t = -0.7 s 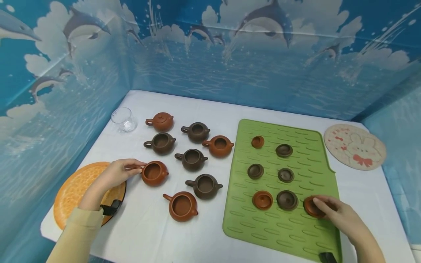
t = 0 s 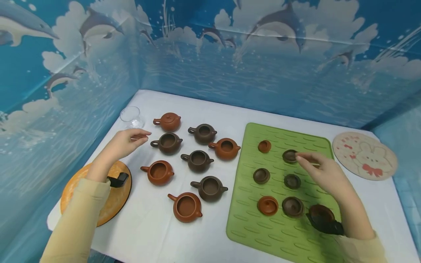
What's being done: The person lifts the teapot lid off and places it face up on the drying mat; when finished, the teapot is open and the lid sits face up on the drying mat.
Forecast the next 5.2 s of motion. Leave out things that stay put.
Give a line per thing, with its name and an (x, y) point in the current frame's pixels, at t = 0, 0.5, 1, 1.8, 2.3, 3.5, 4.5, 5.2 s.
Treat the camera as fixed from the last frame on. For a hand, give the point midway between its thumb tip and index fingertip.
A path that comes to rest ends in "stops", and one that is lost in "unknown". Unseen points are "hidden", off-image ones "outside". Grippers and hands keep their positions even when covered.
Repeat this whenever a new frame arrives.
small red clay teapot lid: (170, 118) (170, 118) (170, 118) (177, 120) (180, 121) (232, 110) (328, 163) (319, 165)
left hand: (155, 137) (161, 117) (168, 119) (177, 120) (180, 121) stops
right hand: (302, 156) (221, 119) (186, 115) (185, 120) (188, 121) (242, 109) (331, 156) (325, 162)

